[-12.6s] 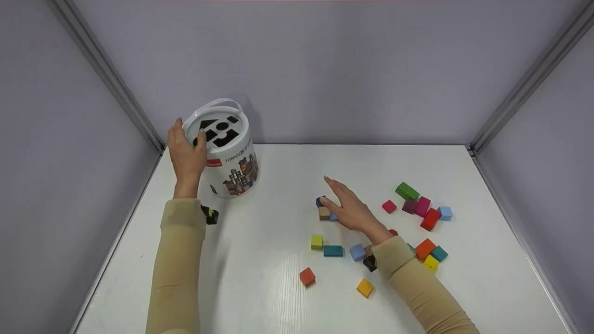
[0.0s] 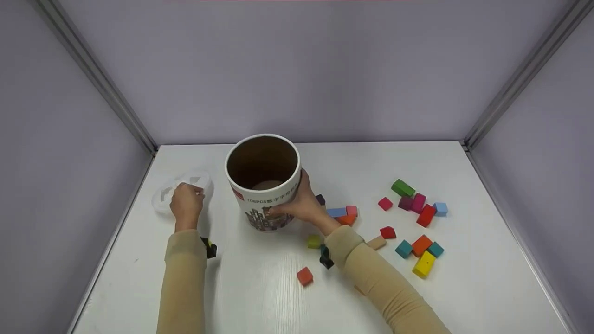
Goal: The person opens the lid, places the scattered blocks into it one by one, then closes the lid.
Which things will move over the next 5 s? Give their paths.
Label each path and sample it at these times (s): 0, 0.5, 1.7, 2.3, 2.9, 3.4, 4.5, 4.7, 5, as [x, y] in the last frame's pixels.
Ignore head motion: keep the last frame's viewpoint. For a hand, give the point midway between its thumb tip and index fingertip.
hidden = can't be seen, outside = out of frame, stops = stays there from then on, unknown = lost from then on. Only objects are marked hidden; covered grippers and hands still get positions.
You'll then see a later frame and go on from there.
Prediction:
left hand: [200, 193] [198, 203] [220, 192] [238, 189] [245, 186] [247, 185] stops
right hand: [280, 186] [280, 186] [280, 186] [280, 186] [280, 186] [280, 186] [308, 196] [312, 209] [316, 231]

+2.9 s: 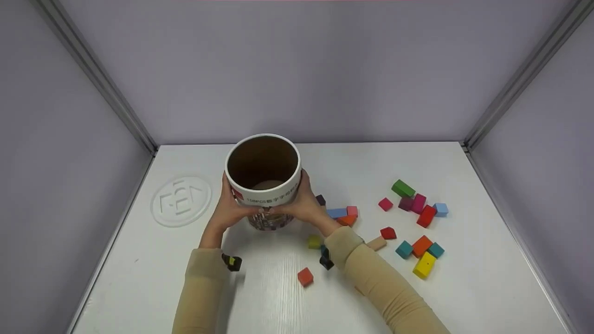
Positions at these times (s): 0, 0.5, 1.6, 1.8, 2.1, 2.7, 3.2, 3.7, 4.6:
lime green cube: [314, 242] [314, 242] [314, 242] [314, 242] [314, 242] [314, 242] [313, 242] [315, 243] [309, 185]
right hand: [281, 186] [281, 186] [309, 196] [313, 209] [317, 232] [320, 246] [313, 245] [314, 244] [308, 187]

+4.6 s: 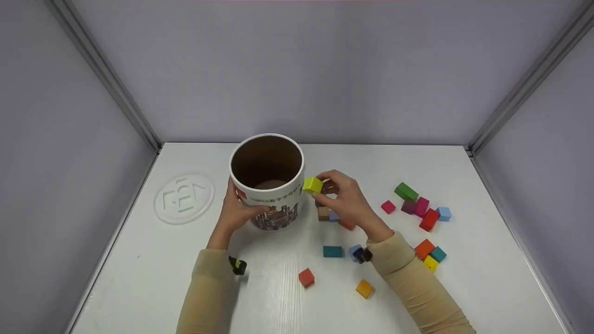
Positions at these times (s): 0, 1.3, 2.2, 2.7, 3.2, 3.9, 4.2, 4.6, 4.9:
red-orange cube: [306, 277] [306, 277] [306, 277] [306, 277] [305, 278] [306, 265] [308, 240] [303, 184] [296, 164]
right hand: [312, 188] [288, 187] [294, 253] [293, 277] [296, 280] [301, 268] [301, 243] [295, 187] [289, 165]

